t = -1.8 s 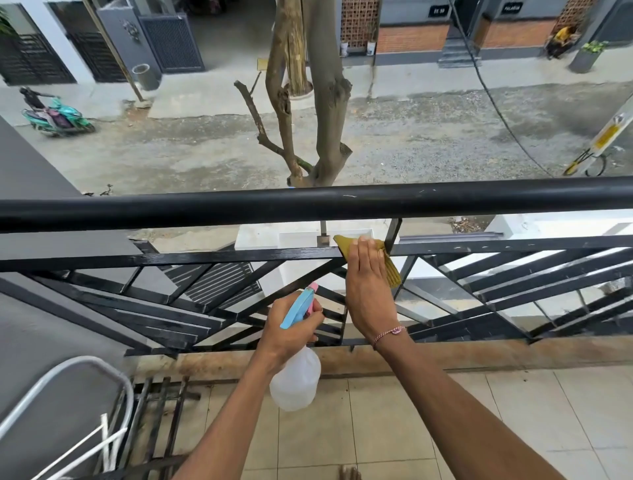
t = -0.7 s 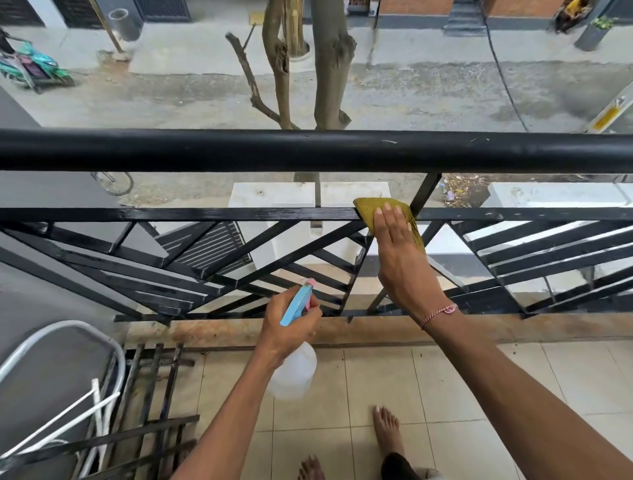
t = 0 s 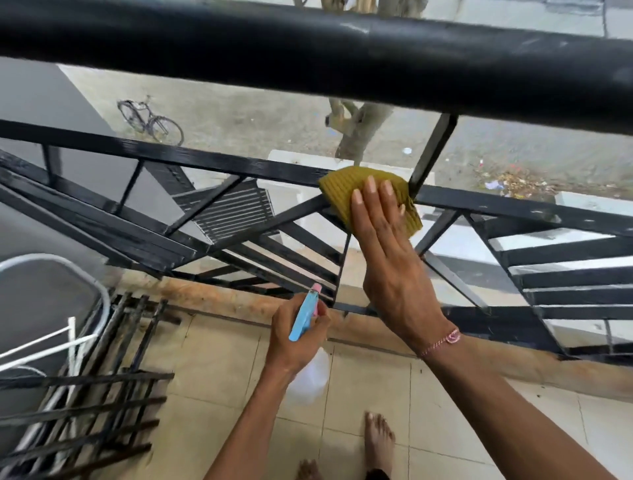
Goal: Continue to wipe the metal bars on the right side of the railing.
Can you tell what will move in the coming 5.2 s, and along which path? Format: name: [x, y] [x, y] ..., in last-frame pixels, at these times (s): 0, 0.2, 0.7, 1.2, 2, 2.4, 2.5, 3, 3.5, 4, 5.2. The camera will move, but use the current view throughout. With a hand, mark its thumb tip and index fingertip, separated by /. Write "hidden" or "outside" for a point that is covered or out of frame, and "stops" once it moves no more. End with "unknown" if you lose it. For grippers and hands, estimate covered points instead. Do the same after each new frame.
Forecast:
translucent spray bottle with blue trigger head: [311, 364] [324, 366] [339, 348] [330, 329] [321, 335] [327, 344] [326, 344] [323, 353] [325, 370] [327, 361] [330, 349]
olive-yellow cleaning cloth: [364, 195] [367, 202] [387, 253] [358, 218] [364, 211] [346, 269] [344, 273] [339, 284] [343, 278] [341, 293] [340, 297]
left hand: [326, 314]/[319, 310] [342, 310]/[336, 309] [348, 297]/[342, 290] [337, 278]/[342, 273] [332, 295]/[326, 287] [335, 312]/[334, 309] [334, 313]/[333, 309] [331, 323]/[332, 324] [336, 340]/[337, 340] [337, 331]/[337, 332] [337, 319]/[339, 319]
right hand: [394, 247]/[366, 195] [390, 245]/[372, 203] [390, 259]/[385, 235] [352, 254]/[360, 206] [360, 248]/[361, 213] [347, 297]/[341, 271] [346, 300]/[340, 277] [342, 304]/[337, 286] [347, 303]/[339, 280] [349, 312]/[333, 293] [340, 310]/[327, 303]

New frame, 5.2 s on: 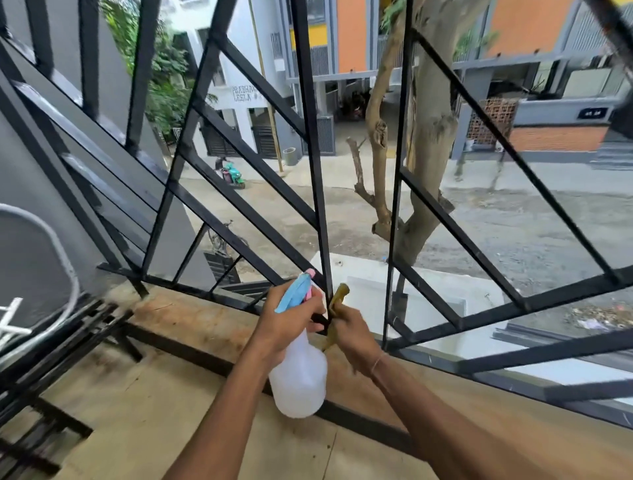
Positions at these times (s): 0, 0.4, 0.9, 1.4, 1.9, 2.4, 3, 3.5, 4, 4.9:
translucent spray bottle with blue trigger head: [299, 358] [293, 377] [321, 443] [320, 447] [301, 430] [313, 427] [375, 445] [370, 434] [358, 411] [363, 404]
olive-yellow cleaning cloth: [337, 302] [332, 258] [378, 380] [372, 354] [350, 329] [346, 335] [472, 404] [435, 335] [392, 290] [397, 299]
left hand: [318, 303]/[321, 300] [319, 314]/[316, 307] [355, 379]/[342, 368] [355, 382]/[340, 379] [331, 373]/[324, 365] [345, 361]/[339, 353] [406, 377]/[398, 371] [398, 365]/[389, 356] [382, 343]/[373, 331] [388, 333]/[378, 317]
right hand: [336, 323]/[318, 310] [334, 301]/[331, 253] [388, 387]/[370, 376] [375, 375]/[364, 349] [350, 361]/[347, 321] [355, 365]/[347, 336] [488, 399]/[462, 393] [436, 353]/[425, 332] [388, 316]/[381, 291] [406, 308]/[391, 282]

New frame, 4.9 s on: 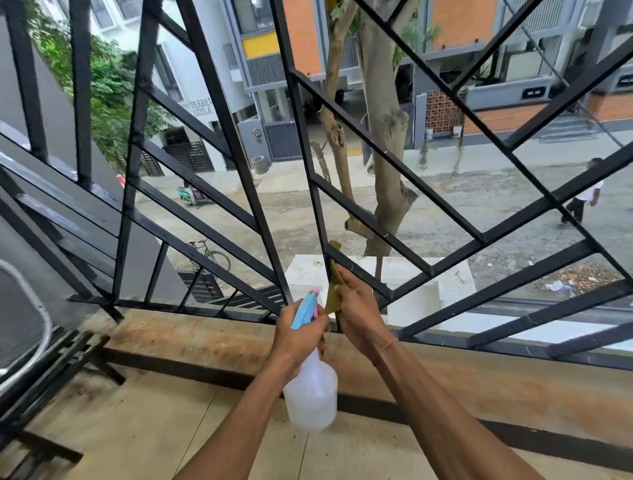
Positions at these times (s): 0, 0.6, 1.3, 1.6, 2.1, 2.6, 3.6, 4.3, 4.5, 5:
translucent spray bottle with blue trigger head: [311, 371] [320, 366] [307, 361] [312, 372] [309, 367] [326, 334] [320, 325] [314, 317] [317, 312] [278, 306]
olive-yellow cleaning cloth: [334, 282] [383, 269] [332, 237] [377, 273] [333, 237] [415, 262] [350, 189] [409, 237] [403, 236] [311, 138]
left hand: [327, 311]/[317, 299] [348, 306]/[344, 303] [324, 299]/[316, 285] [333, 309]/[327, 300] [328, 305]/[324, 290] [357, 273]/[353, 268] [347, 256]/[348, 244] [345, 259]/[334, 245] [346, 253]/[338, 241] [302, 233]/[303, 232]
right hand: [341, 288]/[328, 268] [386, 288]/[374, 281] [320, 278]/[325, 246] [372, 318]/[374, 274] [328, 268]/[325, 269] [433, 250]/[407, 248] [354, 214]/[343, 207] [426, 280]/[409, 240] [414, 260]/[400, 243] [313, 167]/[296, 157]

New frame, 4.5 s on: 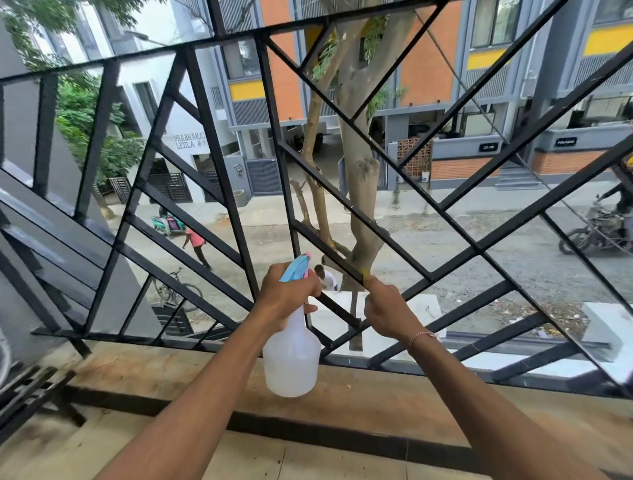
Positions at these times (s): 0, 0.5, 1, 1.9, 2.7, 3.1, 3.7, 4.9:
translucent spray bottle with blue trigger head: [293, 339] [258, 333] [291, 310] [310, 302] [277, 307] [285, 314] [287, 316] [340, 363]
olive-yellow cleaning cloth: [367, 274] [292, 194] [387, 222] [368, 212] [325, 180] [398, 245] [351, 207] [438, 299]
left hand: [318, 288]/[312, 277] [282, 270]/[283, 269] [328, 240]/[311, 228] [343, 234]/[330, 224] [302, 241]/[297, 234] [313, 247]/[303, 236] [313, 251]/[304, 238] [367, 307]/[367, 309]
right hand: [375, 295]/[364, 280] [293, 217]/[279, 207] [405, 211]/[382, 200] [365, 225]/[361, 228] [335, 229]/[320, 192] [422, 293]/[395, 253] [359, 236]/[341, 214] [454, 297]/[444, 279]

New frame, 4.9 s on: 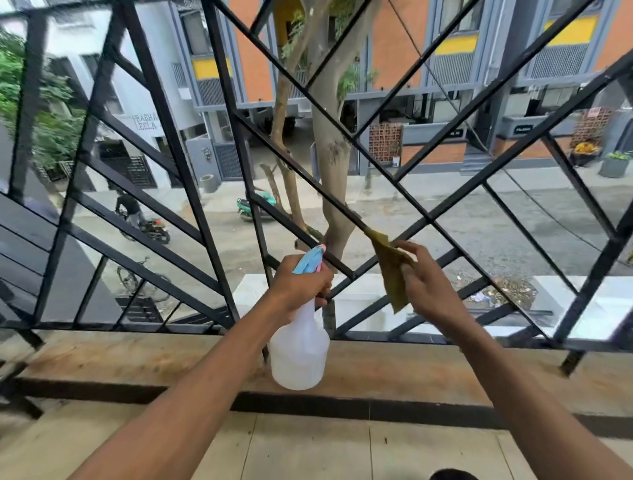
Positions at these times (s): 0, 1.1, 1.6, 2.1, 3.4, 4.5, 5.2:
translucent spray bottle with blue trigger head: [301, 332] [339, 352] [324, 355] [309, 352] [273, 364] [264, 374] [265, 375]
olive-yellow cleaning cloth: [392, 267] [424, 225] [410, 234] [362, 242] [340, 296] [344, 323] [316, 285]
left hand: [326, 278]/[327, 279] [367, 298]/[366, 296] [350, 302]/[350, 298] [331, 295]/[330, 295] [294, 308]/[295, 304] [285, 315]/[285, 309] [285, 315]/[283, 309]
right hand: [406, 265]/[397, 249] [411, 248]/[410, 214] [406, 262]/[396, 236] [344, 283]/[356, 246] [351, 296]/[345, 279] [341, 328]/[344, 316] [327, 307]/[327, 286]

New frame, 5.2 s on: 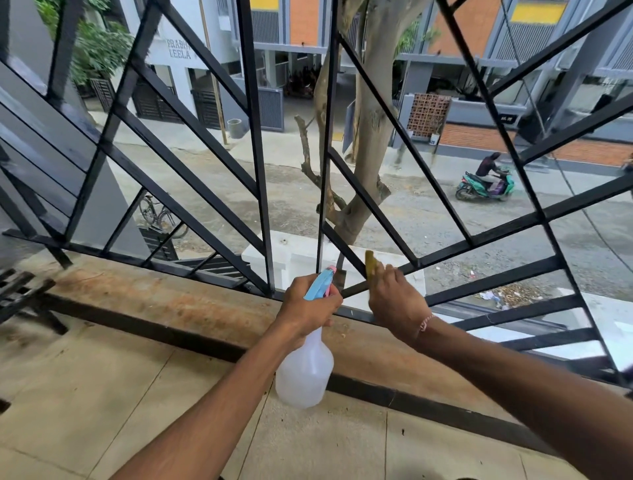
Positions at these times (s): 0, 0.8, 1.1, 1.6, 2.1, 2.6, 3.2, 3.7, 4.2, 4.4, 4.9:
translucent spray bottle with blue trigger head: [308, 353] [293, 362] [293, 367] [299, 387] [306, 393] [287, 391] [290, 386] [325, 385] [369, 381] [372, 380] [356, 382]
olive-yellow cleaning cloth: [371, 264] [369, 281] [352, 278] [359, 303] [373, 303] [337, 305] [349, 314] [384, 306] [512, 262] [539, 252] [404, 316]
left hand: [338, 293]/[335, 285] [322, 306]/[322, 300] [323, 309]/[321, 304] [336, 339]/[332, 330] [338, 347]/[334, 342] [317, 346]/[314, 339] [319, 341]/[317, 335] [356, 341]/[352, 333] [406, 340]/[405, 328] [409, 337]/[408, 327] [386, 335]/[383, 331]
right hand: [380, 291]/[382, 267] [339, 316]/[357, 277] [338, 325]/[345, 286] [377, 332]/[360, 310] [369, 329]/[375, 302] [338, 328]/[337, 300] [323, 332]/[326, 301] [385, 336]/[384, 309] [522, 286]/[521, 251] [531, 290]/[533, 252] [376, 330]/[372, 302]

